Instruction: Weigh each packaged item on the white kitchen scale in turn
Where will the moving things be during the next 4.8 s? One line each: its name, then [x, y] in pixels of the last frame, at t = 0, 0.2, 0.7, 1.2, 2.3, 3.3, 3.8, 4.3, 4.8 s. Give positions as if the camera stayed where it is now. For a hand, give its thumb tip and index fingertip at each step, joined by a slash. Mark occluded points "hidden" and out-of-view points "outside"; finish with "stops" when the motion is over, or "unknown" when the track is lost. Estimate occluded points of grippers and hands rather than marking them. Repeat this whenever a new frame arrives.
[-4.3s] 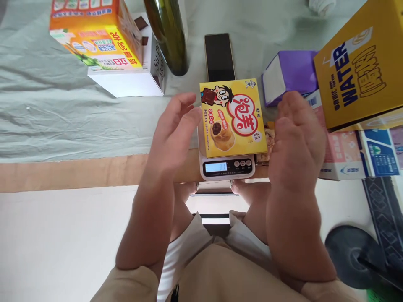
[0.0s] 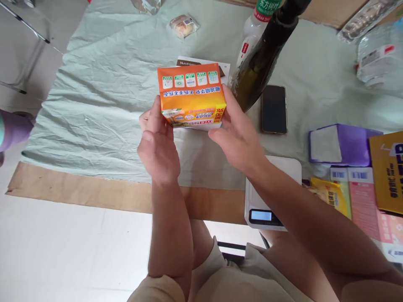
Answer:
orange carton: [191, 95] [227, 117] [313, 183] [306, 182] [306, 182] [366, 81] [349, 106] [351, 104] [353, 102]
left hand: [139, 134]/[161, 97] [179, 207]/[197, 134] [309, 245]/[314, 200] [260, 170]/[257, 169] [280, 180]/[276, 175] [277, 180]/[273, 162] [279, 174]/[271, 166] [267, 182]/[269, 171] [244, 167]/[250, 158]

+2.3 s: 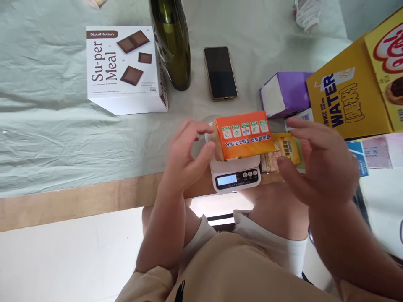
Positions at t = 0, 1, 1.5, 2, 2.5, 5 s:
orange carton: [242, 137] [281, 18] [286, 56] [288, 55] stops
left hand: [213, 141]/[214, 138] [199, 139]/[206, 125] [191, 131]/[203, 130] [171, 140]/[199, 135] [149, 132]/[180, 127] [186, 112]/[191, 135]
right hand: [267, 163]/[279, 133] outside [271, 2]/[276, 44] unknown

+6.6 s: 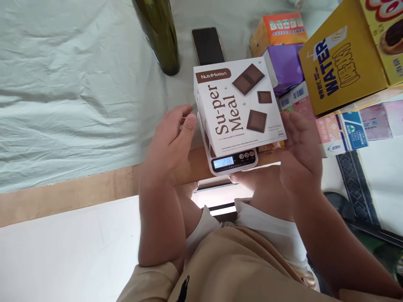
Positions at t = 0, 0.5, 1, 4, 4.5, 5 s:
white Su-per Meal box: [239, 107] [231, 90] outside hidden hidden hidden
dark green spray bottle: [158, 34] [158, 34] [158, 34] [197, 5] [267, 64] [264, 67]
left hand: [193, 117]/[197, 111] [210, 114]/[202, 87] outside [179, 8]/outside [263, 126]/[242, 84] [210, 119]/[203, 100]
right hand: [270, 150]/[283, 115] [261, 160]/[272, 115] outside [194, 65]/outside [245, 138]/[250, 83] [299, 92]/[273, 74]

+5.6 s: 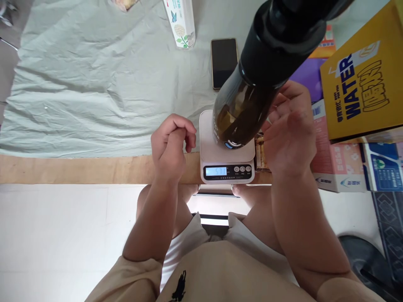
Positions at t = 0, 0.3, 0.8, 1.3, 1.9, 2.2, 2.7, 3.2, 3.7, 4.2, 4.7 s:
dark green spray bottle: [257, 84] [257, 84] [251, 77] [238, 84] [220, 70] outside outside [289, 13] stops
clear bottle with green label: [180, 20] [180, 20] [180, 20] [180, 20] [180, 20] [180, 20] [180, 20] [180, 20] outside [164, 4] [163, 34]
left hand: [186, 125]/[194, 137] [206, 127]/[203, 130] [236, 157]/[216, 109] [265, 149]/[233, 99] [253, 122]/[223, 101] outside [292, 20]/[272, 1] [280, 32]/[252, 13] [201, 13]/outside [201, 24]/[162, 26] [190, 64]/[158, 45]
right hand: [288, 109]/[269, 89] [283, 114]/[264, 90] [261, 119]/[250, 95] [248, 125]/[252, 89] [266, 114]/[262, 83] [341, 97]/[319, 78] [332, 89]/[320, 71] [286, 96]/[278, 89] [249, 101]/[246, 97] [260, 100]/[258, 95] [267, 95]/[266, 90]

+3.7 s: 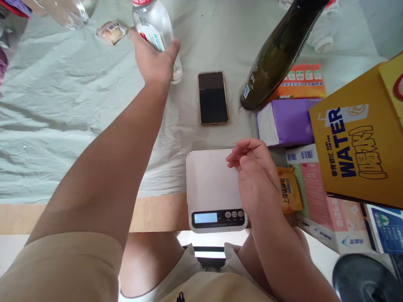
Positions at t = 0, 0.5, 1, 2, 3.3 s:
clear bottle with green label: [156, 32] [145, 55] [139, 96] [250, 192] [254, 173]
left hand: [189, 49]/[143, 42] [185, 71]/[147, 68] [172, 121]/[141, 92] [241, 237]/[235, 168] [163, 160]/[173, 187]
right hand: [238, 157]/[235, 148] [249, 158]/[247, 149] [255, 171]/[254, 162] [232, 214]/[251, 197] [268, 217]/[274, 181]

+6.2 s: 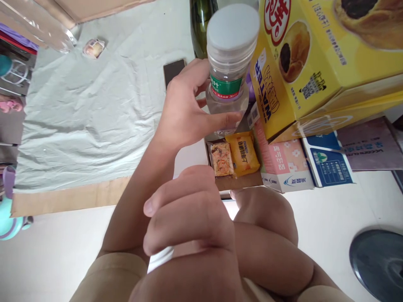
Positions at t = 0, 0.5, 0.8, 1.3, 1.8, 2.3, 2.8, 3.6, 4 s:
clear bottle with green label: [227, 91] [217, 92] [214, 95] [219, 98] stops
small clear-wrapped snack square: [222, 159] [222, 159] [222, 159] [222, 161] [208, 162] [178, 155] [178, 155] [145, 147] [148, 151]
left hand: [239, 118]/[229, 88] [227, 120]/[218, 93] [225, 121]/[217, 84] [233, 181]/[226, 151] [208, 175]/[209, 144] [152, 159]/[147, 135] [142, 148]/[149, 163] [148, 155]/[138, 133] [150, 158]/[145, 139]
right hand: [97, 242]/[88, 267] [180, 229]/[134, 270] unknown

